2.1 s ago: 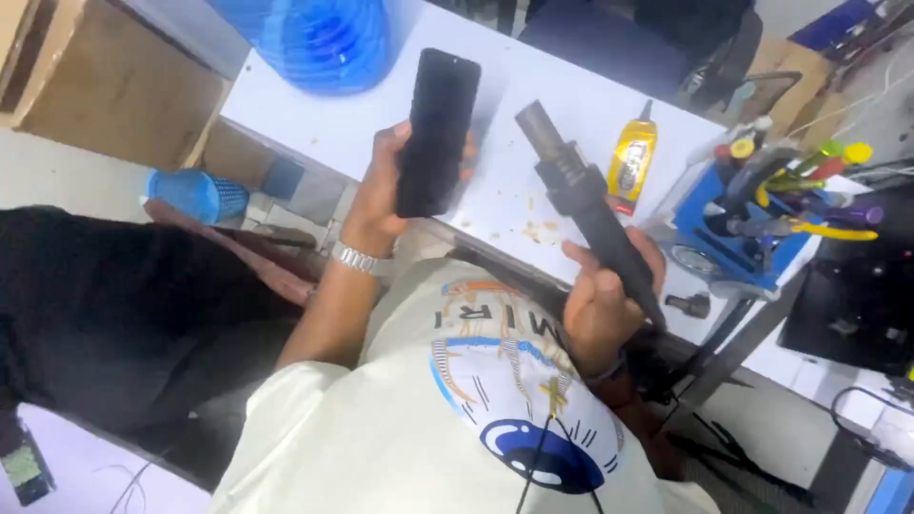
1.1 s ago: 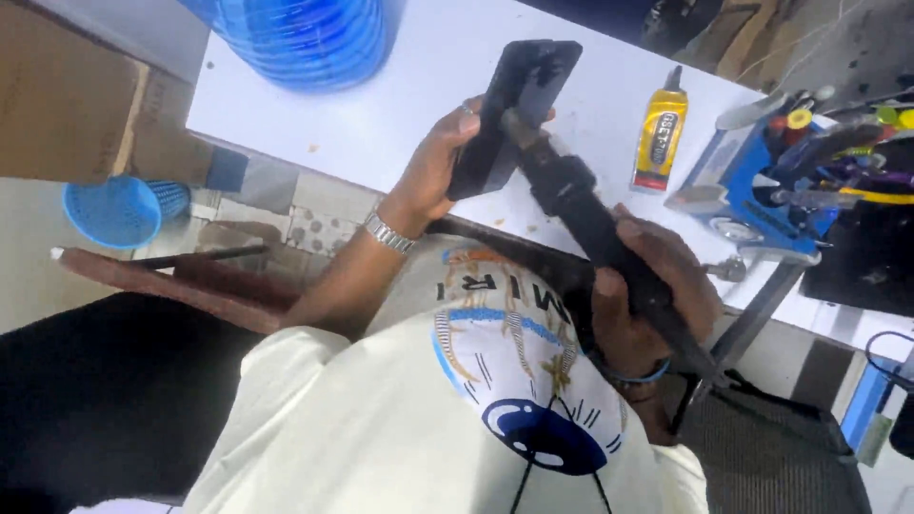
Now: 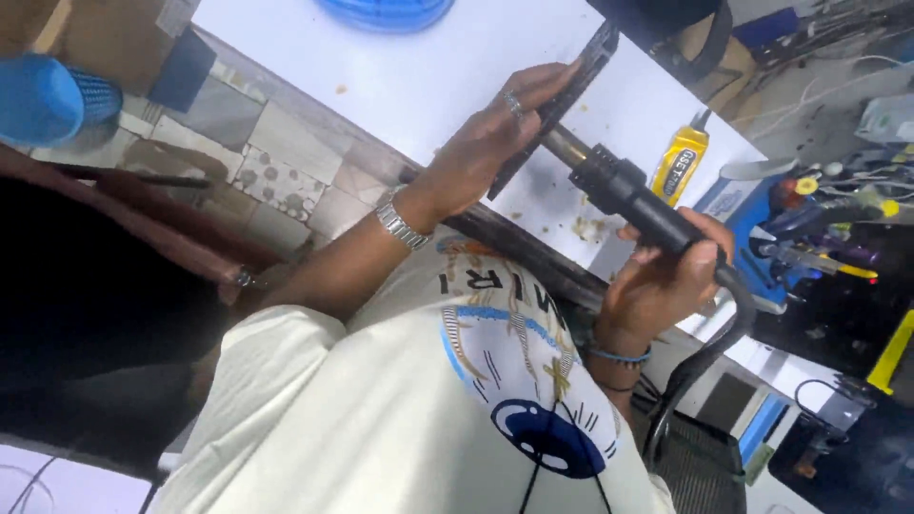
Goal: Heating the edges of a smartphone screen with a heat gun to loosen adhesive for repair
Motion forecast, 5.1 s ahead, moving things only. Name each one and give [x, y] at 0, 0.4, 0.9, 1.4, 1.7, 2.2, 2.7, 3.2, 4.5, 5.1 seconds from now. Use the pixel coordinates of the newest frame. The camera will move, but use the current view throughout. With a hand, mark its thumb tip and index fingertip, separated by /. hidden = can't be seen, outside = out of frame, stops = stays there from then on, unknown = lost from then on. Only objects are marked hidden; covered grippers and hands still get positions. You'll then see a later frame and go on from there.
black smartphone: [557, 107] [563, 112] [520, 109] [531, 84] [522, 83] [531, 79] [533, 82] [541, 78] stops
black heat gun with hose: [638, 204] [645, 207] [585, 226] [581, 222] [571, 225] [587, 211] [587, 216] [599, 210] [599, 207] [592, 212]
left hand: [531, 116]/[574, 70] [541, 138]/[557, 48] [473, 80]/[541, 52] [481, 72]/[544, 19] [467, 63]/[537, 19] [474, 66]/[544, 24] [475, 71]/[548, 31] [482, 76]/[555, 33] [490, 88]/[554, 30] [488, 87]/[544, 35]
right hand: [708, 250]/[684, 216] [716, 235]/[679, 211] [613, 280]/[632, 253] [595, 272]/[617, 241] [574, 269]/[598, 236] [589, 258]/[614, 226] [593, 261]/[616, 230] [606, 257]/[629, 223] [617, 248]/[628, 219] [617, 257]/[625, 229]

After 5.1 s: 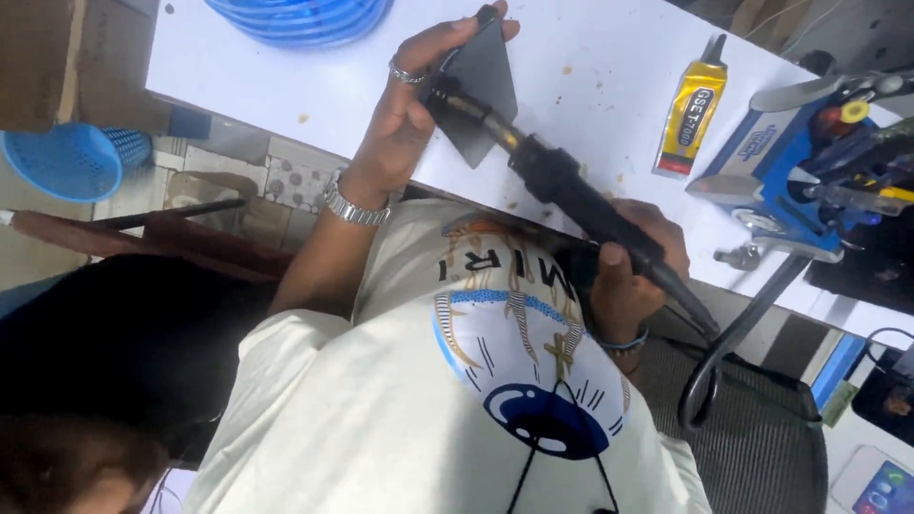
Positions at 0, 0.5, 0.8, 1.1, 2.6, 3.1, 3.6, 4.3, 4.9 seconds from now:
black smartphone: [473, 86] [474, 82] [476, 81] [480, 83] [497, 92] [509, 102] [501, 109] stops
black heat gun with hose: [580, 201] [585, 191] [580, 201] [575, 208] [591, 205] [610, 239] [606, 234] [601, 222] [607, 215]
left hand: [415, 115]/[468, 35] [417, 112]/[474, 29] [414, 101]/[472, 22] [417, 101]/[477, 25] [429, 117]/[486, 39] [433, 111]/[469, 31] [426, 121]/[460, 42] [433, 118]/[471, 55] [427, 121]/[468, 59]
right hand: [611, 252]/[623, 210] [604, 242]/[626, 205] [604, 250]/[619, 212] [601, 256]/[618, 215] [605, 259]/[624, 212] [605, 287]/[619, 229] [598, 288]/[619, 234] [617, 278]/[617, 224] [626, 273]/[618, 218]

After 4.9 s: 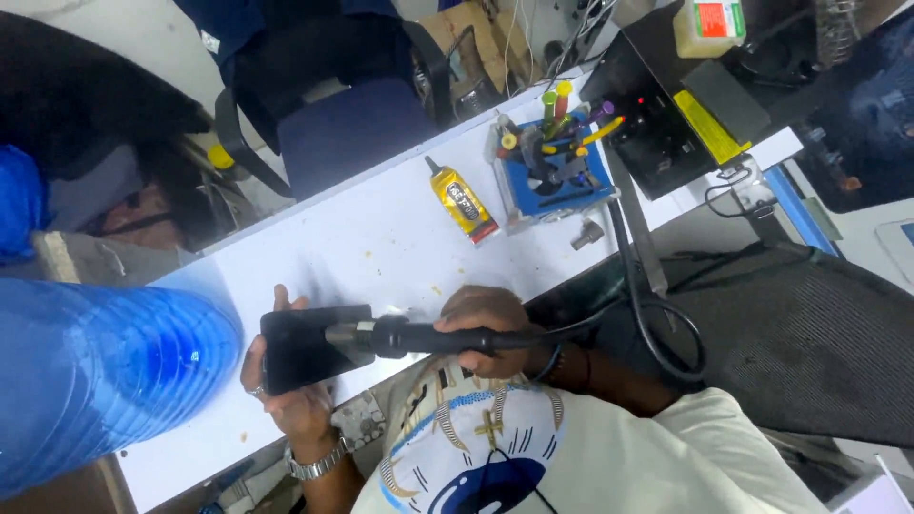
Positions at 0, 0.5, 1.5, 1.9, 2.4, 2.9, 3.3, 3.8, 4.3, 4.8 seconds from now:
black smartphone: [314, 347] [315, 346] [310, 343] [297, 344] [281, 349] [275, 355] [275, 358] stops
black heat gun with hose: [423, 338] [425, 333] [419, 341] [416, 337] [410, 363] [405, 365] [409, 337] [409, 337] [409, 344] [418, 340]
left hand: [267, 401]/[262, 348] [268, 402]/[261, 346] [272, 415]/[257, 341] [269, 417]/[250, 330] [250, 403]/[243, 339] [247, 405]/[245, 338] [247, 405]/[243, 341] [247, 406]/[245, 339] [248, 407]/[247, 339] [246, 424]/[245, 338]
right hand: [464, 361]/[439, 327] [459, 349]/[440, 323] [458, 357]/[437, 323] [462, 357]/[442, 321] [455, 379]/[432, 341] [449, 383]/[426, 341] [441, 364]/[429, 322] [443, 360]/[432, 318] [446, 368]/[435, 324] [459, 369]/[443, 321]

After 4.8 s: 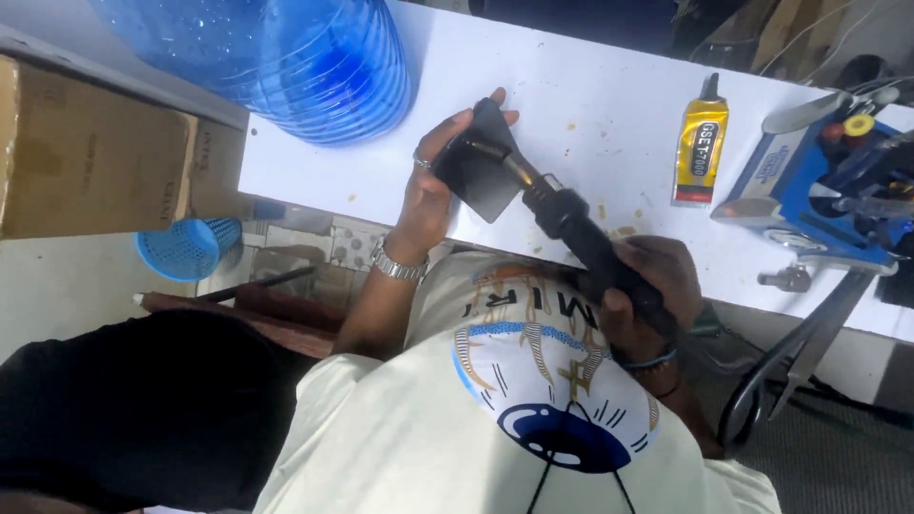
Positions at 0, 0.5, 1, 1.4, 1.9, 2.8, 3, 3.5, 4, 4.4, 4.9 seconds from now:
black heat gun with hose: [587, 244] [588, 245] [590, 239] [567, 265] [566, 263] [582, 244] [585, 241] [583, 244] [586, 244] [562, 272] [558, 275]
left hand: [417, 194]/[473, 113] [419, 196]/[477, 113] [427, 181]/[471, 120] [427, 181]/[470, 119] [425, 181]/[471, 119] [420, 176]/[468, 116] stops
right hand: [611, 300]/[622, 246] [608, 304]/[622, 250] [615, 296]/[629, 246] [600, 318]/[605, 264] [600, 314]/[603, 265] [604, 296]/[617, 249] [609, 291]/[623, 245] [612, 296]/[621, 248] [614, 296]/[624, 248] [586, 318]/[594, 273] [580, 320]/[587, 275]

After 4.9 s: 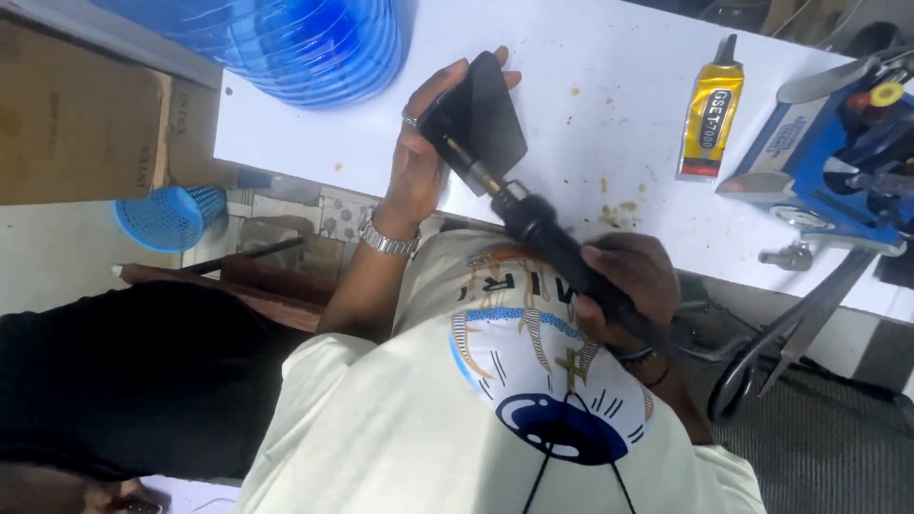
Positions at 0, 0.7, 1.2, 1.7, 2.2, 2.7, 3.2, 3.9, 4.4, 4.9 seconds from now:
black heat gun with hose: [558, 253] [579, 229] [586, 224] [591, 221] [589, 222] [590, 223] [589, 228] stops
right hand: [580, 301]/[588, 253] [595, 284]/[612, 239] [603, 274]/[619, 232] [609, 268]/[626, 226] [608, 270]/[624, 230] [611, 271]/[625, 231] [611, 274]/[622, 234] stops

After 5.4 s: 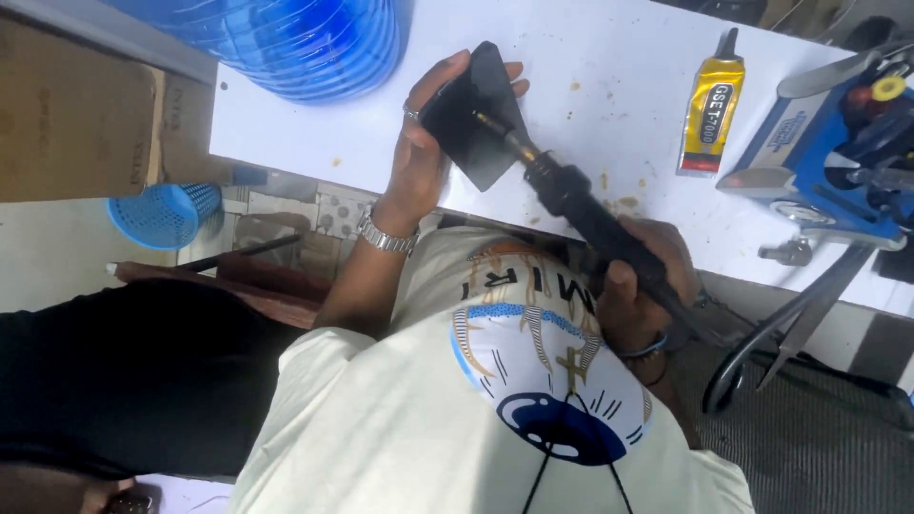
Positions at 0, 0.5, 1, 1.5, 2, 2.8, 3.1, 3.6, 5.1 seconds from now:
black heat gun with hose: [593, 220] [596, 222] [593, 217] [589, 219] [584, 225] [566, 241] [581, 227] [587, 222] [589, 226]
right hand: [620, 268]/[628, 224] [621, 271]/[631, 227] [622, 271]/[629, 221] [622, 281]/[635, 227] [617, 286]/[626, 231] [602, 306]/[606, 243] [612, 286]/[622, 236] [621, 283]/[625, 231] [620, 276]/[627, 231]

